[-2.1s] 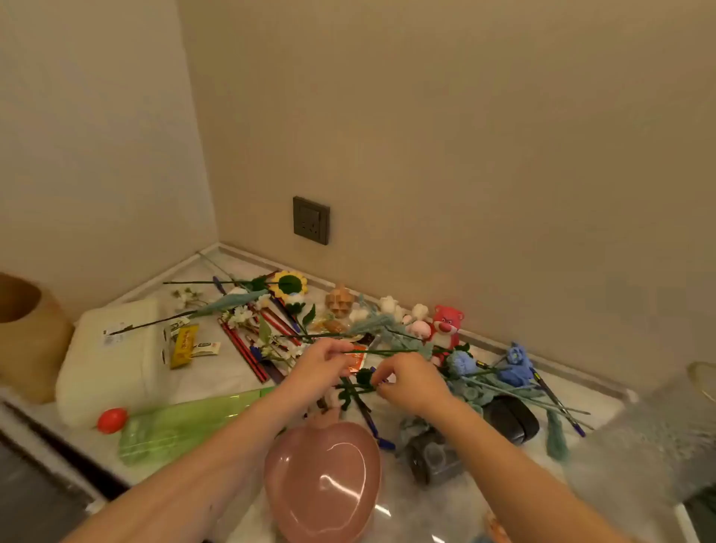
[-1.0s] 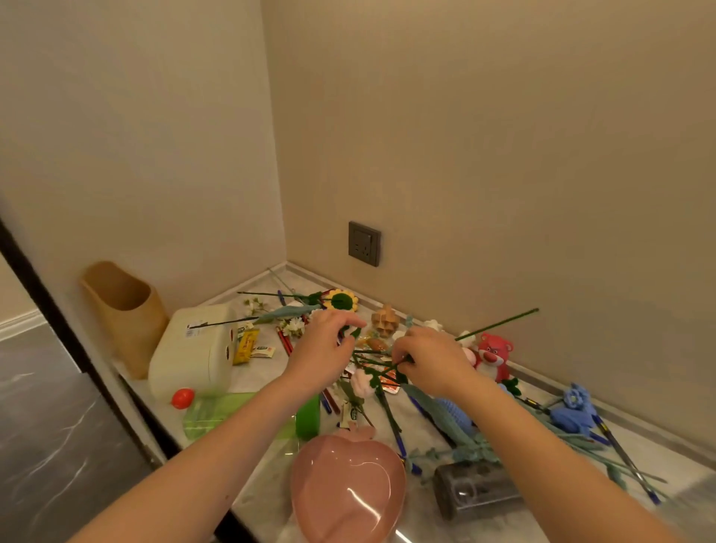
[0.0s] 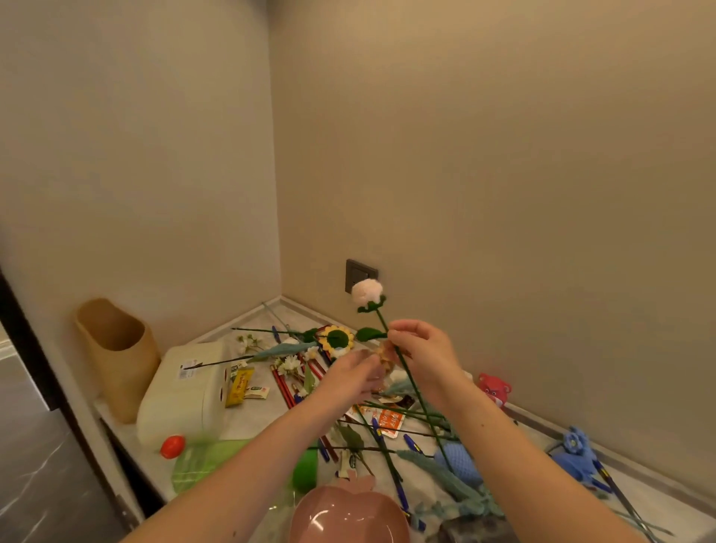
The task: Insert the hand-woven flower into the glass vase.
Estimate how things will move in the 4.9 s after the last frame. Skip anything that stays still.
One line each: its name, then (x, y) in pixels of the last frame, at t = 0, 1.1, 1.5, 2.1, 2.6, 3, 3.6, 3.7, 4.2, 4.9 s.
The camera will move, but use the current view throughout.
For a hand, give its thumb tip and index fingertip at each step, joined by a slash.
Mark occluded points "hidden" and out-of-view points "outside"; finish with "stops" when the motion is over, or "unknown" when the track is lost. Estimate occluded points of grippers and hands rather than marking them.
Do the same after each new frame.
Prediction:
pink crocheted rose: (389, 335) (401, 323) (425, 381) (423, 358) (423, 325) (500, 309) outside outside outside outside
pink crocheted rose: hidden hidden (433, 408) (460, 368) (477, 327) (569, 334) outside outside outside outside
left hand: (377, 355)/(374, 349) (409, 327)/(412, 344) (419, 387)/(422, 395) (423, 369)/(428, 381) (425, 340)/(432, 351) (503, 321)/(524, 339) outside outside outside outside
right hand: (389, 335)/(388, 327) (438, 393)/(436, 384) (440, 420)/(449, 416) (435, 379)/(431, 378) (474, 324)/(470, 321) (564, 334)/(559, 321) outside outside outside outside

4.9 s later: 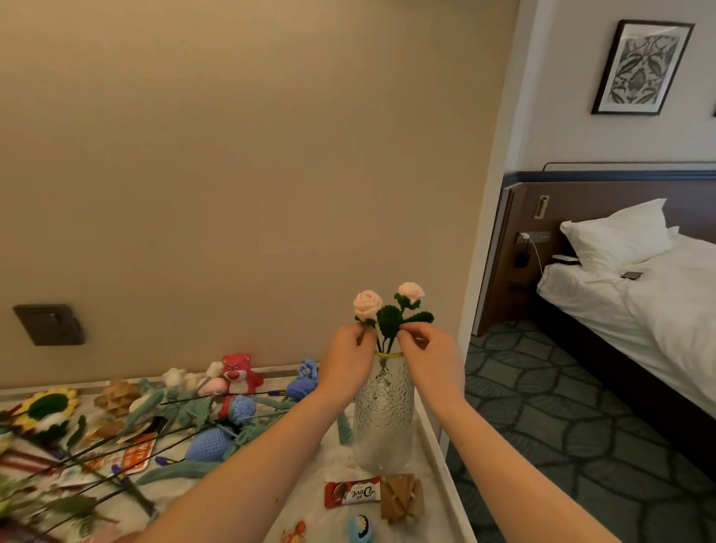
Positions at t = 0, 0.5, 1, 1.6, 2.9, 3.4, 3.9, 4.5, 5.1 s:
white crocheted daisy: hidden hidden hidden (288, 396) (191, 285) (182, 266) (253, 263) (401, 232) (402, 226)
green crocheted eucalyptus sprig: hidden hidden hidden (255, 464) (173, 418) (161, 416) (216, 451) (317, 429) (324, 417)
left hand: (371, 326)/(372, 348) (356, 337)/(359, 329) (272, 379)/(284, 366) (287, 407)/(298, 392) (185, 329)/(197, 331) (162, 301)/(181, 306) (226, 320)/(242, 325) (362, 312)/(378, 322) (366, 304)/(382, 314)
right hand: (402, 329)/(398, 320) (398, 343)/(399, 337) (314, 384)/(299, 376) (301, 403)/(305, 392) (211, 309)/(217, 303) (213, 273)/(214, 268) (274, 278)/(274, 270) (401, 250)/(405, 246) (401, 244)/(403, 242)

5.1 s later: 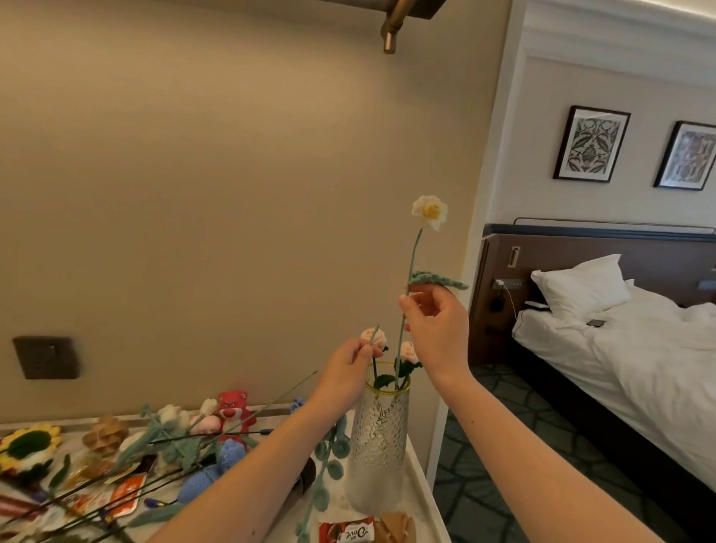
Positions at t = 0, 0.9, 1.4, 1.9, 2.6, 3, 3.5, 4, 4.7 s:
white crocheted daisy: (409, 282) (407, 373) (414, 366) stops
green crocheted eucalyptus sprig: (331, 450) (329, 481) (305, 499) (213, 490) (178, 412) (160, 383) (169, 385) (162, 357) (196, 369)
blue crocheted tulip: (293, 427) (293, 427) (293, 427) (293, 427) (293, 427) (293, 427) (278, 429) (265, 420) (233, 372)
blue crocheted flower cluster: (302, 408) (302, 408) (302, 408) (302, 408) (302, 408) (302, 408) (302, 408) (283, 379) (251, 328)
left hand: (369, 344)/(384, 354) (358, 365)/(373, 375) (335, 379)/(350, 387) (196, 377)/(212, 379) (170, 415)/(160, 439) (163, 391)/(168, 419) (176, 395)/(181, 414) (191, 374)/(180, 391) (218, 411)/(216, 410)
right hand: (403, 294)/(405, 292) (393, 394)/(392, 401) (368, 432)/(360, 435) (197, 524)/(196, 514) (192, 410)/(188, 397) (205, 408)/(203, 403) (199, 433)/(199, 434) (224, 398)/(213, 404) (184, 465)/(198, 457)

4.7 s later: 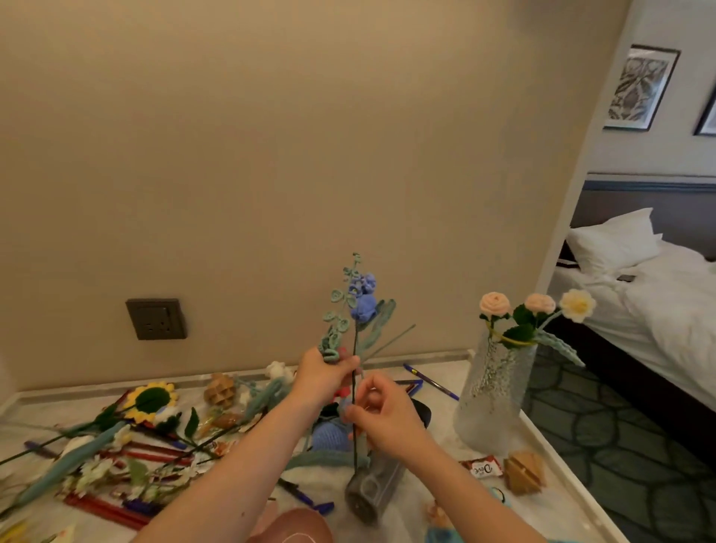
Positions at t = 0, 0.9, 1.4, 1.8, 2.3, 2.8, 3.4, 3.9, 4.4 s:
green crocheted eucalyptus sprig: (337, 325) (464, 291) (546, 215) (524, 190) (524, 250) (489, 314) (497, 314) stops
blue crocheted tulip: (359, 327) (479, 277) (554, 194) (554, 181) (510, 266) (504, 296) (507, 291) stops
blue crocheted flower cluster: (367, 284) (385, 306) (395, 318) stops
left hand: (355, 364)/(348, 363) (482, 338)/(485, 335) (575, 236)/(539, 249) (508, 219)/(524, 235) (525, 277)/(531, 267) (505, 325)/(491, 322) (484, 340)/(467, 334) (384, 365)/(371, 361) (358, 361)/(355, 351)
right hand: (346, 412)/(362, 404) (494, 250)/(498, 238) (588, 155)/(586, 145) (573, 154)/(582, 136) (518, 254)/(517, 246) (517, 274)/(516, 271) (560, 255)/(545, 257) (417, 328)/(401, 336) (393, 360)/(390, 368)

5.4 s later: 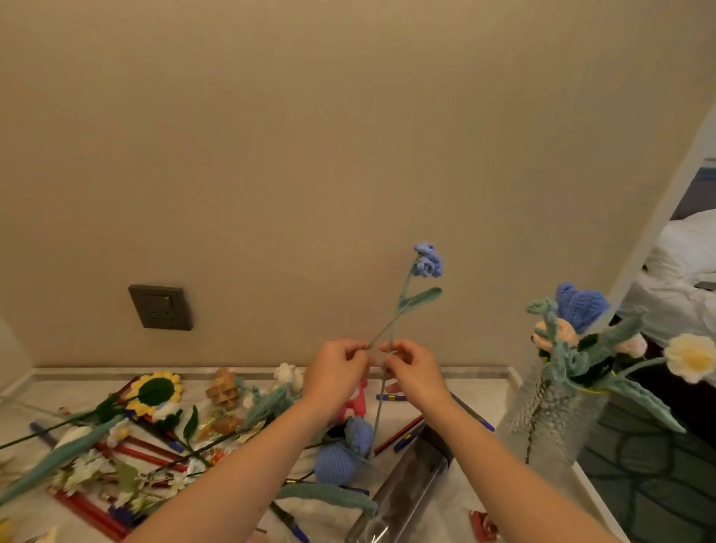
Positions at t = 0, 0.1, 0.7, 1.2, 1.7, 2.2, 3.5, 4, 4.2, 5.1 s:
blue crocheted flower cluster: (401, 308) (399, 298) (392, 301) (458, 328) (617, 330) (642, 336) outside outside outside outside
white crocheted flower cluster: (341, 369) (337, 360) (330, 347) (334, 376) (576, 373) (616, 362) outside outside outside (715, 227)
left hand: (362, 353)/(380, 356) (347, 334)/(366, 341) (342, 357)/(327, 340) (381, 389)/(379, 386) (555, 393)/(573, 388) (605, 379)/(608, 366) (613, 421)/(562, 383) (635, 392)/(523, 320) (635, 380)/(529, 313) (567, 331)/(561, 318)
right hand: (391, 361)/(380, 353) (391, 354)/(379, 344) (388, 356)/(373, 344) (446, 395)/(436, 385) (590, 404)/(582, 390) (612, 408)/(601, 396) (712, 419)/outside outside/(710, 369) (704, 361)/(696, 372) (667, 290)/(652, 299)

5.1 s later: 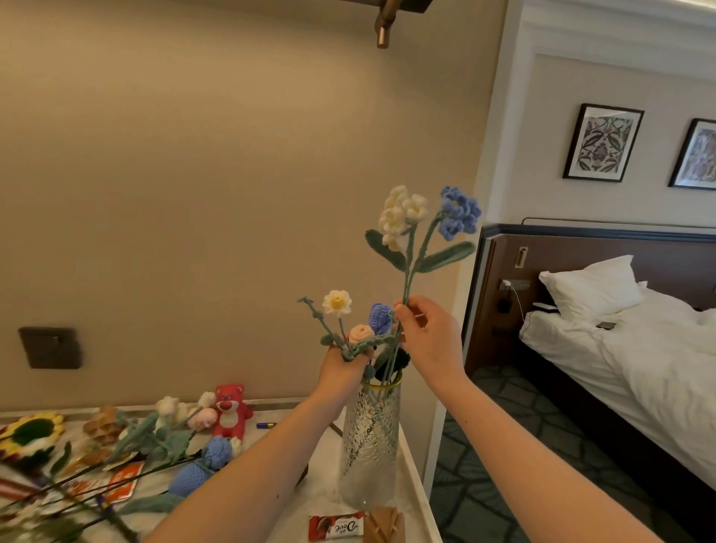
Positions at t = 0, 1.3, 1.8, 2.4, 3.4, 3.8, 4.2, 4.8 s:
blue crocheted flower cluster: (416, 268) (425, 353) stops
white crocheted flower cluster: (406, 260) (398, 334) (398, 334) (398, 334) (398, 334) (398, 334) (398, 334) hidden
light blue crocheted rose: (217, 452) (217, 452) (217, 452) (211, 459) (189, 382) (219, 347) (278, 331) (318, 318)
white crocheted rose: (234, 448) (234, 448) hidden hidden (179, 412) (225, 363) (281, 344) (367, 319)
left hand: (369, 343)/(367, 334) (329, 410)/(323, 387) (178, 454)/(188, 443) (151, 485)/(168, 452) (152, 391)/(142, 410) (179, 368)/(179, 385) (237, 370)/(235, 382) (294, 346)/(298, 338)
right hand: (399, 304)/(394, 311) (344, 425)/(346, 416) (228, 456)/(217, 450) (203, 461)/(229, 429) (213, 370)/(229, 367) (219, 368)/(252, 361) (234, 364)/(224, 363) (328, 321)/(339, 317)

